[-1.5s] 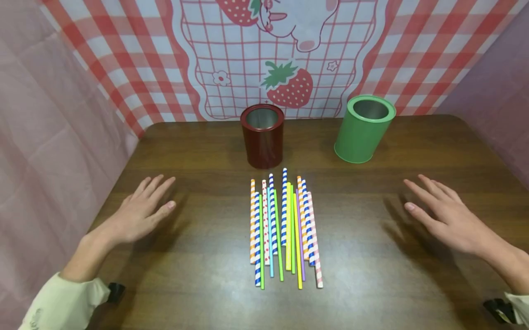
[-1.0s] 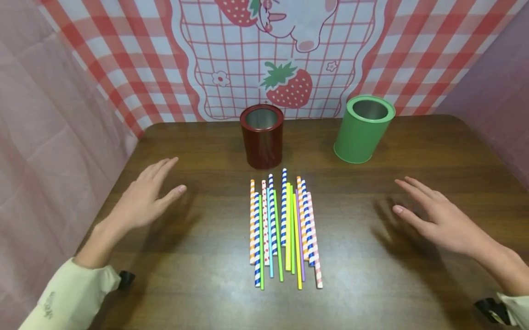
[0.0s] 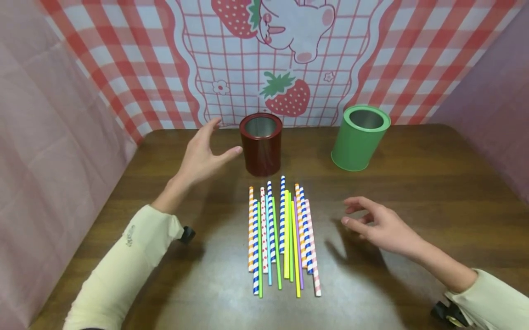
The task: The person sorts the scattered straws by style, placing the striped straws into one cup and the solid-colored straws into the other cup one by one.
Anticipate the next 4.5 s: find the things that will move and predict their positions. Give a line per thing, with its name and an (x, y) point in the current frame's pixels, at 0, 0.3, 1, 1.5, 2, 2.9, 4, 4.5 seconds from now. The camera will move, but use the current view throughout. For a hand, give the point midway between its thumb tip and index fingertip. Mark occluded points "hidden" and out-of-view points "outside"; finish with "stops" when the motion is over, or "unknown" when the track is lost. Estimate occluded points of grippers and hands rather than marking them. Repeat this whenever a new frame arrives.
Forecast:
pink and white striped straw: (312, 247) (312, 247) (312, 247) (312, 247) (317, 247) (319, 242) (316, 211) (303, 163)
left hand: (237, 134) (247, 126) (265, 117) (270, 118) (270, 119) stops
right hand: (346, 211) (334, 217) (320, 222) (316, 223) (316, 224) (316, 220) (317, 189) (307, 142)

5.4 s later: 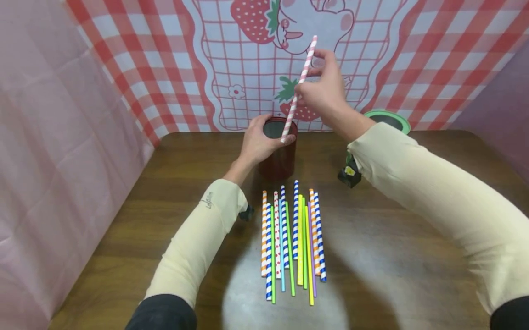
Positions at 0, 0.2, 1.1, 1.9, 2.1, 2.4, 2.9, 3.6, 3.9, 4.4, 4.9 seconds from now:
pink and white striped straw: (299, 89) (297, 89) (284, 110) (273, 124) (274, 124) (271, 124) (275, 133) stops
right hand: (309, 72) (308, 73) (289, 105) (279, 126) (280, 129) (278, 130) (281, 123) (303, 142) (314, 170) (318, 198) (317, 201)

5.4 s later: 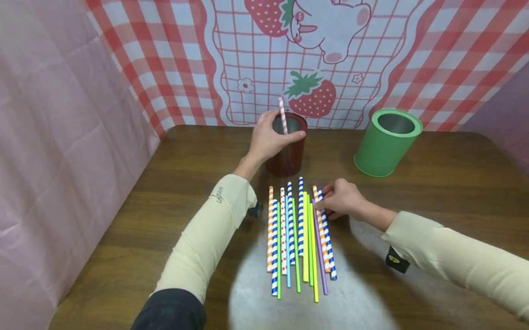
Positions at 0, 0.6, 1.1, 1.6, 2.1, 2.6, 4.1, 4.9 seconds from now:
blue and white striped straw: (326, 234) (326, 234) (325, 220) (323, 202) (324, 176) (318, 137) (315, 88) (302, 110)
right hand: (322, 200) (322, 200) (324, 185) (324, 167) (328, 138) (328, 102) (332, 57) (313, 83)

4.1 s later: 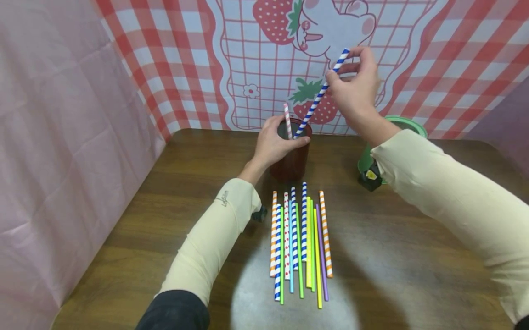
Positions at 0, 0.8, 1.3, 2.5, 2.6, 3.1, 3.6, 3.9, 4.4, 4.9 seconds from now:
blue and white striped straw: (321, 94) (307, 116) (304, 127) (303, 134) (303, 134) (298, 133) stops
right hand: (338, 64) (319, 89) (314, 104) (312, 116) (313, 115) (318, 123) (325, 144) (325, 161) (327, 182) (325, 197)

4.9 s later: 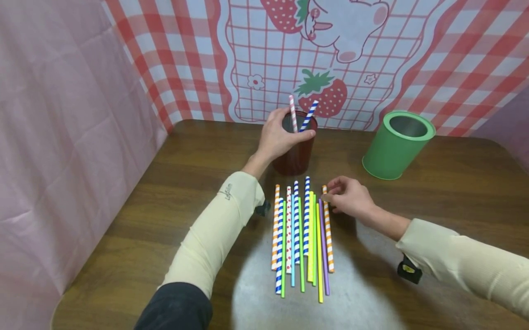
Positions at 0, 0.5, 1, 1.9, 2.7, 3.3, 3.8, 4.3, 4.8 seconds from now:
orange and white striped straw: (328, 228) (328, 228) (330, 228) (332, 215) (332, 161) (337, 124) (344, 86) (332, 95) (321, 108)
right hand: (329, 192) (328, 198) (328, 198) (331, 184) (342, 128) (357, 94) (375, 62) (357, 67) (343, 81)

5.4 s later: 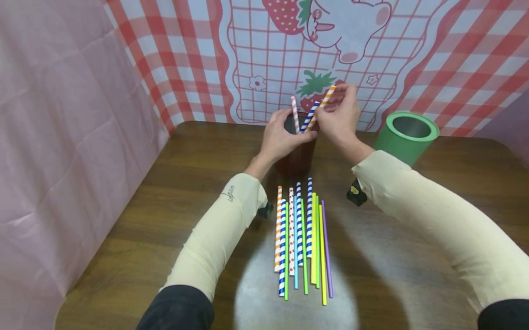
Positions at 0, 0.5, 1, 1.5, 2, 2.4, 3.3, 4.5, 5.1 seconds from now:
blue and white striped straw: (309, 217) (309, 217) (309, 217) (309, 217) (309, 217) (310, 217) (316, 191) (338, 87) (314, 99)
right hand: (331, 100) (325, 108) (333, 127) (325, 168) (316, 180) (313, 183) (329, 152) (379, 60) (335, 63)

